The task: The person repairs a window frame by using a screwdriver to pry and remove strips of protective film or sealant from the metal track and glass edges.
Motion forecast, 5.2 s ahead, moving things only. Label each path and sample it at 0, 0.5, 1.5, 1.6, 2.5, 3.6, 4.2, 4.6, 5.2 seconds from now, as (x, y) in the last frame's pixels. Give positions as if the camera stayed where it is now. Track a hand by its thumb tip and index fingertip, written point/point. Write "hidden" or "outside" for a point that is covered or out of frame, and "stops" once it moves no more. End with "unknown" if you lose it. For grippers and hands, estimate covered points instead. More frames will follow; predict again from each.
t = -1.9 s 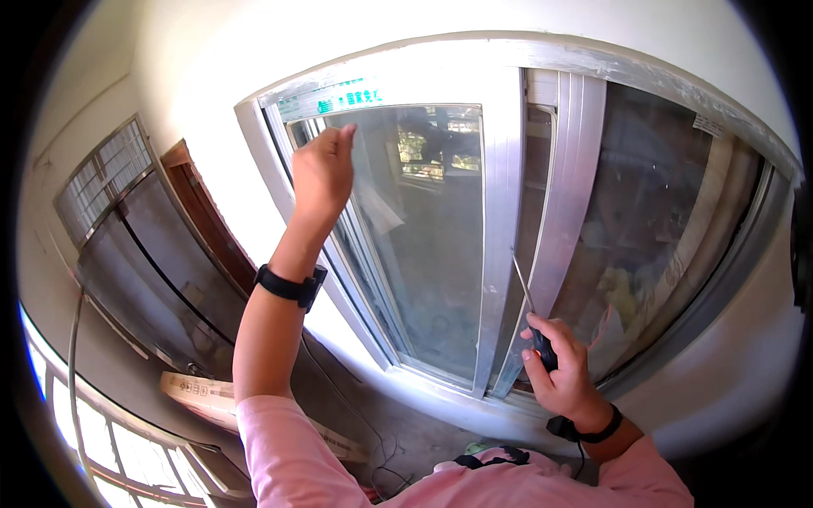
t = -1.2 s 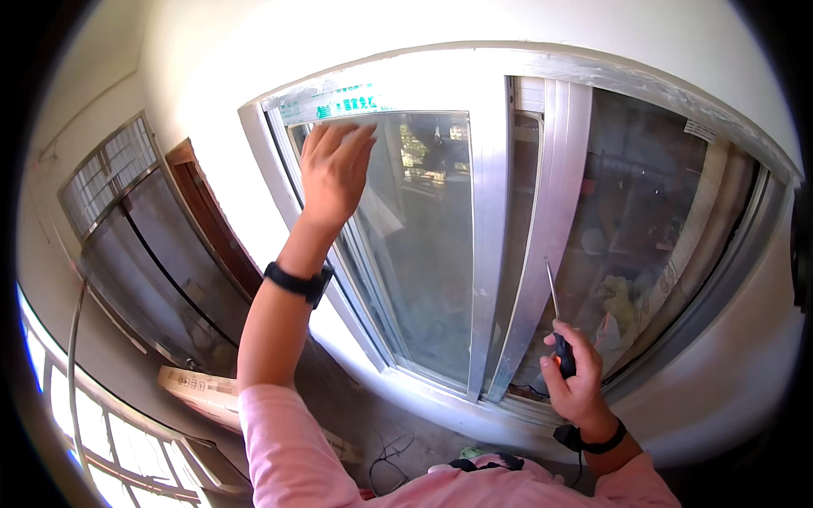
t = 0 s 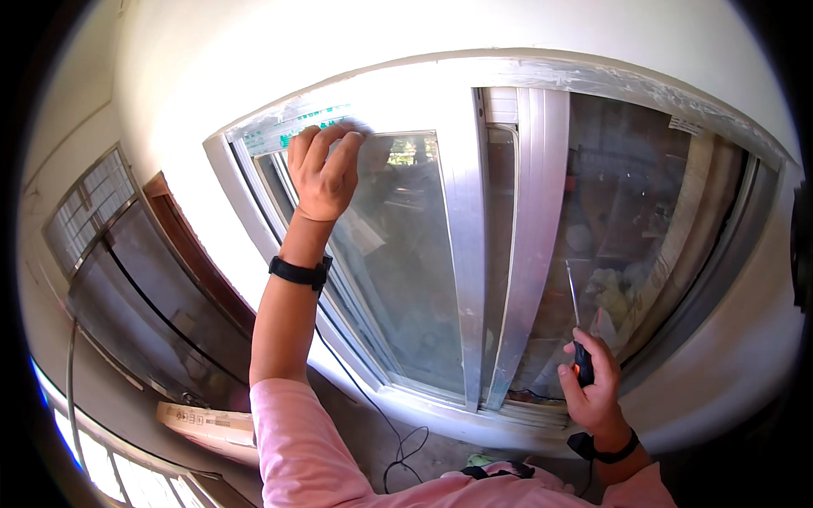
black and orange screwdriver: (578, 337) (568, 337) (565, 337) (564, 337) (572, 345) (513, 269) (457, 222) (442, 220) (446, 212)
left hand: (352, 139)/(358, 135) (351, 139)/(359, 130) (348, 139)/(344, 146) (341, 138)/(336, 146) (330, 132)/(325, 136) (349, 371)/(343, 368) (442, 193)/(459, 193) (437, 186)/(463, 191) (442, 178)/(464, 184)
right hand: (565, 368)/(577, 333) (556, 371)/(566, 334) (553, 370)/(562, 334) (552, 371)/(561, 335) (560, 377)/(569, 344) (513, 317)/(511, 261) (467, 247)/(459, 198) (445, 249)/(443, 199) (440, 241)/(440, 193)

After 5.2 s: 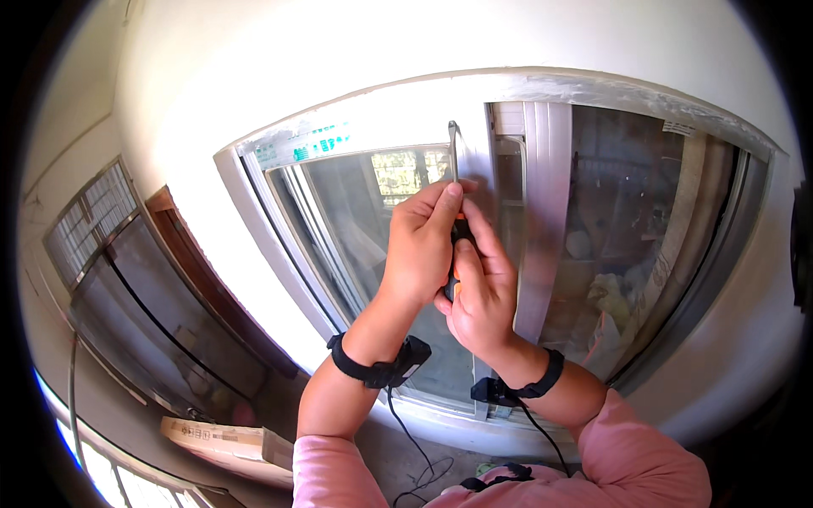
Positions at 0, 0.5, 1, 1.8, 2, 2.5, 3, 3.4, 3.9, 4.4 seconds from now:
black and orange screwdriver: (460, 221) (454, 230) (451, 217) (450, 205) (454, 226) (532, 295) (563, 308) (579, 308) (565, 312) (575, 315)
left hand: (456, 189)/(475, 194) (447, 197)/(468, 202) (445, 182)/(466, 189) (444, 172)/(466, 180) (446, 192)/(468, 197) (419, 138)/(430, 123) (423, 127)/(428, 119) (384, 114)/(385, 111) (373, 134)/(370, 130) (380, 124)/(379, 122)
right hand: (456, 248)/(453, 203) (457, 254)/(451, 209) (451, 243)/(444, 202) (450, 234)/(442, 193) (455, 252)/(450, 204) (531, 321)/(532, 280) (567, 331)/(567, 295) (581, 331)/(582, 294) (570, 336)/(567, 302) (579, 339)/(577, 304)

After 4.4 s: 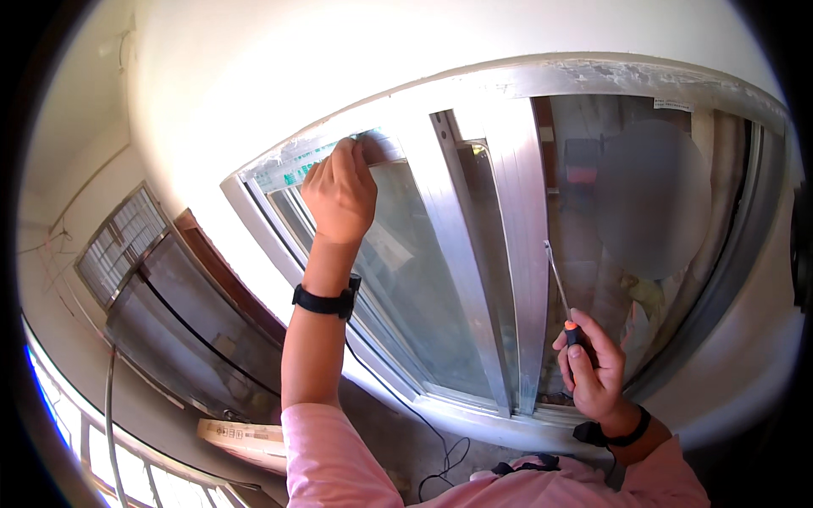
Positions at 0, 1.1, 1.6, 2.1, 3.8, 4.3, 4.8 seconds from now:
black and orange screwdriver: (570, 325) (478, 247) (422, 200) (398, 179) (531, 331) (530, 342) (541, 347)
thin strip of protective film: (357, 138) (365, 136) (360, 129) (358, 130) hidden (316, 155) (316, 152)
left hand: (354, 144)/(353, 142) (366, 144)/(358, 140) (363, 136)/(356, 134) (363, 137)/(356, 136) (356, 134)/(348, 154) (293, 150)/(309, 156) (323, 155)/(307, 158)
right hand: (575, 351)/(573, 313) (493, 278)/(481, 230) (436, 227)/(418, 198) (410, 208)/(397, 179) (542, 358)/(530, 321) (543, 366)/(530, 334) (552, 369)/(540, 336)

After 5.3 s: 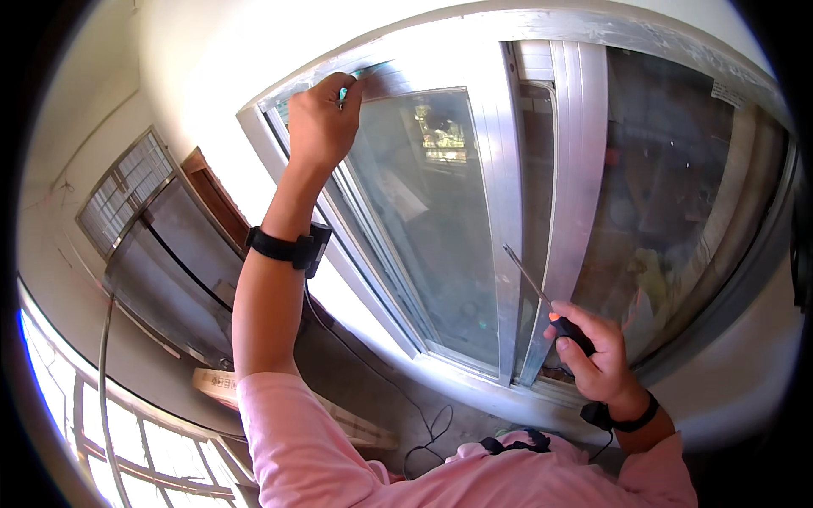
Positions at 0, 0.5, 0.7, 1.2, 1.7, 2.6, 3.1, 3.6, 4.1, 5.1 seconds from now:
black and orange screwdriver: (554, 316) (562, 317) (562, 322) (605, 356) (645, 391) (627, 412) (609, 415) (630, 421) (624, 419) (778, 338)
aluminium sliding window sash with green-printed film: (413, 224) (413, 224) (413, 224) (413, 224) (413, 224) (441, 222) (447, 224) stops
thin strip of protective film: (347, 86) (297, 145) (314, 239) (369, 392) hidden hidden hidden hidden hidden hidden
left hand: (358, 84)/(349, 85) (293, 136)/(291, 138) (312, 229)/(315, 223) (375, 381)/(372, 381) (515, 318)/(500, 299) (536, 324)/(517, 310) (537, 332)/(522, 316) (495, 341)/(485, 339) (495, 335)/(494, 339) (318, 279)/(305, 270)
right hand: (564, 342)/(555, 308) (568, 342)/(562, 308) (568, 343)/(561, 314) (604, 382)/(603, 356) (642, 407)/(648, 382) (626, 428)/(628, 407) (611, 430)/(610, 409) (628, 440)/(629, 421) (624, 436)/(625, 416) unknown

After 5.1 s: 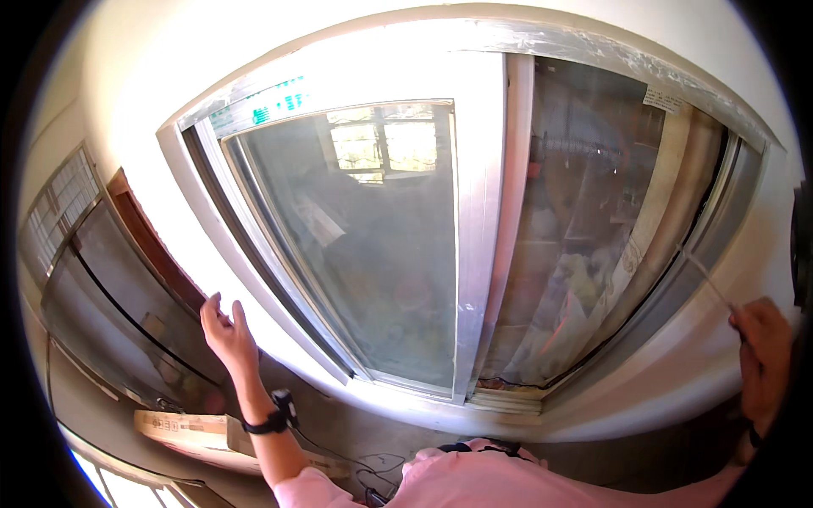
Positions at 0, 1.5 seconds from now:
black and orange screwdriver: (733, 310) (463, 95)
left hand: (240, 313)/(227, 304) (314, 94)/(313, 92)
right hand: (737, 365)/(729, 328) (517, 125)/(444, 92)

